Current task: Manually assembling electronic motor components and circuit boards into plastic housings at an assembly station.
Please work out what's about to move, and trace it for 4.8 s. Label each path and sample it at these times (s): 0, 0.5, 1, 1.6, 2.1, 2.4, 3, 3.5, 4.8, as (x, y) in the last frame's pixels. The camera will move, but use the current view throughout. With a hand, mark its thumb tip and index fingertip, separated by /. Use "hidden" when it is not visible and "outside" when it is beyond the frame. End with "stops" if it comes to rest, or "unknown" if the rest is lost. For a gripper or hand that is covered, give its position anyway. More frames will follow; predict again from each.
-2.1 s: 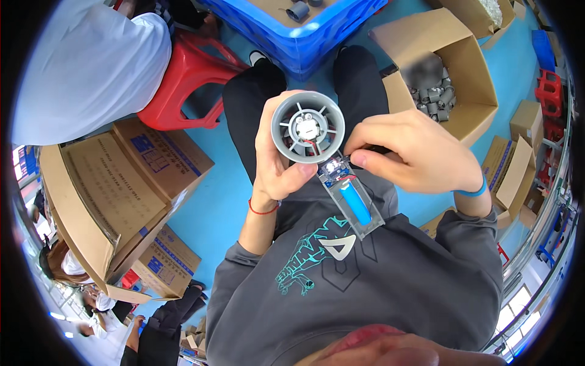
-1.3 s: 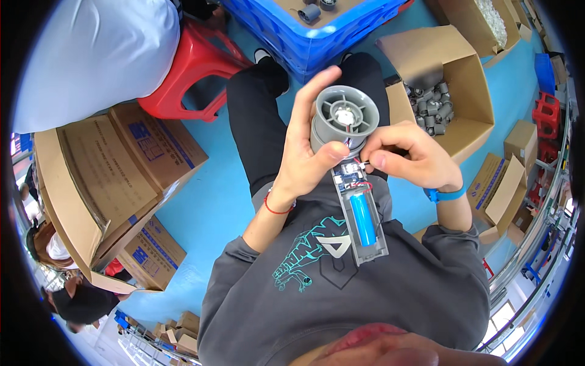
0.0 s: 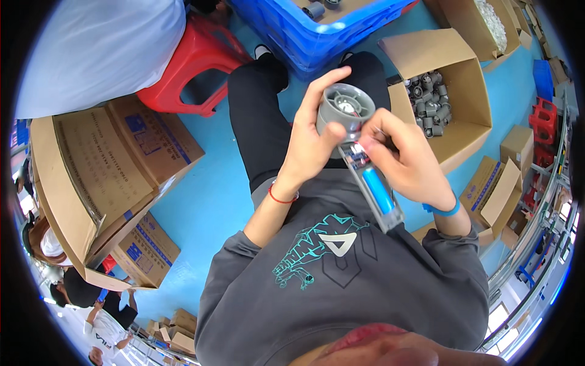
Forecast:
grey fan handle shell with blue battery and circuit board: (367, 176) (359, 159) (349, 182) (362, 193) (362, 191) (361, 193) (367, 189) (380, 189) (369, 198)
grey cylindrical motor housing with white impeller: (346, 109) (336, 107) (330, 113) (345, 119) (346, 125) (342, 123) (342, 131) (351, 150) (345, 166)
black tweezers: (384, 140) (376, 127) (380, 133) (407, 137) (403, 149) (401, 148) (400, 160) (394, 170) (373, 161)
left hand: (355, 135)/(343, 72) (347, 109)/(337, 90) (341, 117)/(345, 88) (357, 124)/(361, 95) (346, 115)/(352, 104) (336, 114)/(348, 107) (339, 129)/(345, 108) (358, 171)/(349, 126) (336, 189)/(343, 147)
right hand: (368, 145)/(371, 146) (362, 136)/(369, 143) (373, 153)/(363, 155) (373, 156)/(371, 148) (371, 162)/(368, 155) (368, 163)/(367, 158) (372, 171)/(370, 164) (372, 179)/(374, 165) (356, 198)/(349, 181)

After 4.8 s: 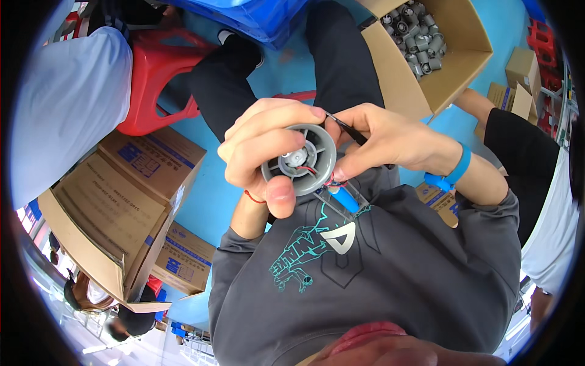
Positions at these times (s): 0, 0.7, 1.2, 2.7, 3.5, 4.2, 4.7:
grey fan handle shell with blue battery and circuit board: (338, 192) (350, 197) (317, 203) (296, 208) (306, 205) (310, 198) (306, 202)
grey cylindrical motor housing with white impeller: (298, 159) (294, 168) (279, 143) (291, 130) (288, 116) stops
black tweezers: (349, 130) (375, 145) (354, 159) (342, 154) (330, 154) stops
left hand: (288, 195)/(294, 133) (274, 225)/(280, 150) (257, 166)/(282, 110) (262, 110)/(309, 110) (247, 98)/(302, 86) (248, 95)/(289, 80) (249, 98)/(290, 85)
right hand: (336, 182)/(326, 161) (345, 191)/(347, 172) (360, 175)/(353, 145) (350, 160)/(331, 157) (330, 168)/(330, 166) (337, 159)/(331, 149) (340, 161)/(334, 155)

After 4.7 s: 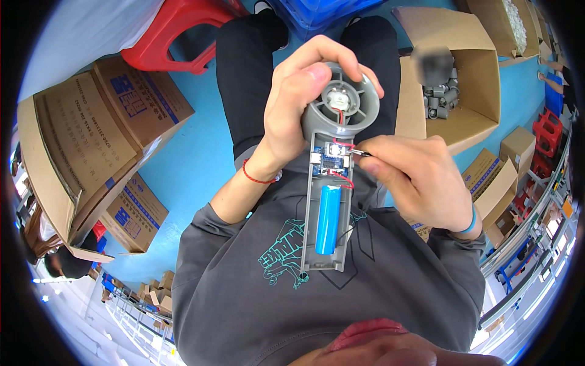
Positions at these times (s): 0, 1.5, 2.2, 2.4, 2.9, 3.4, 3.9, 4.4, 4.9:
grey fan handle shell with blue battery and circuit board: (330, 192) (503, 289) (531, 254) (510, 281) (551, 218) (517, 268) (508, 280) (490, 283) (411, 173)
grey cylindrical motor housing with white impeller: (341, 101) hidden hidden hidden hidden hidden hidden (527, 259) (403, 70)
black tweezers: (364, 154) (522, 243) (524, 228) (525, 224) (534, 179) (530, 214) (531, 228) (518, 244) (484, 192)
left hand: (319, 67)/(355, 74) (312, 57)/(298, 13) (320, 79)/(317, 60) (328, 75)/(326, 57) outside outside (342, 5)/outside (345, 91)/(338, 37) (417, 150)/outside
right hand: (368, 164)/(364, 156) (500, 220)/(490, 243) unknown

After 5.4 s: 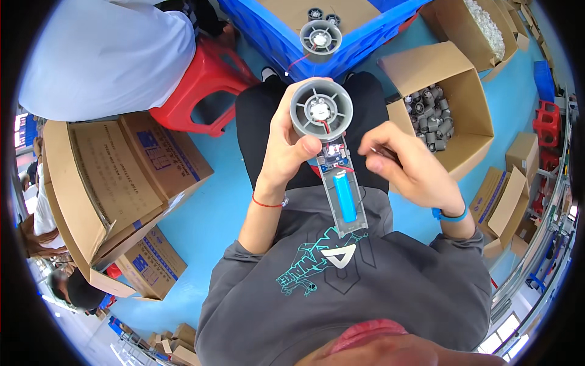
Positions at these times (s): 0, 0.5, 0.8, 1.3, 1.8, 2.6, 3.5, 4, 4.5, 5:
grey fan handle shell with blue battery and circuit board: (340, 178) (342, 186) (347, 189) (344, 237) (367, 181) (392, 144) (391, 146) (386, 150) (485, 234) (537, 214)
grey cylindrical motor housing with white impeller: (322, 111) (331, 118) (338, 121) (362, 181) (362, 127) (405, 104) (404, 106) (393, 109) (519, 240) hidden
black tweezers: (384, 153) (355, 154) (360, 157) hidden hidden hidden hidden (319, 146) (306, 127) (305, 125)
left hand: (318, 146)/(322, 82) (327, 149)/(331, 91) (345, 156)/(339, 89) (338, 223)/(378, 146) (367, 172)/(366, 98) (327, 155)/(323, 144) (329, 159)/(325, 145) (330, 152)/(325, 131) (313, 129)/(319, 125) (315, 130)/(320, 128)
right hand: (369, 165)/(365, 148) (362, 166)/(362, 153) (366, 165)/(367, 157) (400, 126)/(375, 123) (389, 137)/(350, 146) (423, 124)/(382, 126) (430, 128)/(381, 126) (420, 127)/(376, 132) (469, 212)/(447, 198) (507, 298)/(527, 252)

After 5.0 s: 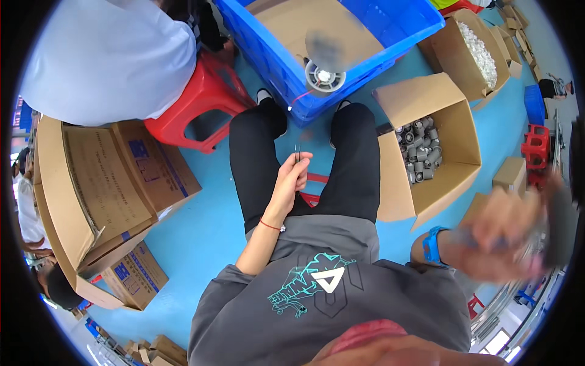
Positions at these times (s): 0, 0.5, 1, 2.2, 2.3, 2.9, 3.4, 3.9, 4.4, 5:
grey fan handle shell with blue battery and circuit board: (516, 242) (490, 310) (525, 263) (324, 249) (327, 256) (324, 232) (318, 227) (317, 224) (309, 221) (305, 238)
grey cylindrical motor housing with white impeller: (559, 224) (507, 345) hidden (344, 216) (350, 225) (332, 184) (324, 175) (320, 176) (316, 182) (318, 198)
black tweezers: (298, 156) (298, 161) (302, 161) (334, 183) (339, 191) (377, 211) (366, 210) (346, 208) (353, 186) (361, 194)
left hand: (308, 161)/(312, 159) (308, 162)/(312, 163) (312, 165)/(315, 167) (336, 220)/(353, 189) (339, 225)/(358, 191) (299, 172)/(335, 171) (288, 164)/(328, 169) (290, 161)/(314, 160) (313, 170)/(312, 164) (317, 182)/(315, 181)
right hand: (488, 316)/(507, 276) (478, 340)/(533, 297) (489, 340)/(498, 328) (370, 185)/(352, 190) (354, 189)/(340, 178) (374, 214)/(370, 204) (339, 215)/(336, 203) (326, 207)/(329, 201) (328, 203)/(335, 161) (329, 221)/(335, 181)

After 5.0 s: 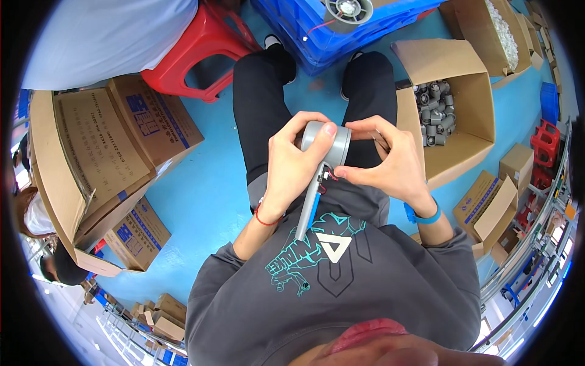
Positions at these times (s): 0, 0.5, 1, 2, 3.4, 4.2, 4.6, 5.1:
grey fan handle shell with blue battery and circuit board: (314, 190) (265, 174) (269, 185) (269, 185) hidden (295, 182) (301, 182) (300, 180)
grey cylindrical motor housing with white impeller: (332, 145) (382, 134) (360, 161) (365, 144) (363, 137) (376, 158) stops
black tweezers: (381, 145) (421, 135) (390, 152) (393, 147) (388, 139) (382, 155) (381, 160) (386, 156)
left hand: (332, 127)/(329, 125) (273, 116)/(279, 121) (356, 185)/(357, 132) (358, 163)/(358, 120) unknown
right hand: (342, 173)/(352, 127) (384, 153)/(390, 123) (379, 169)/(360, 125) (362, 151)/(367, 118) (365, 146)/(366, 113) (376, 163)/(381, 147) (380, 166)/(385, 155) (381, 164)/(388, 154)

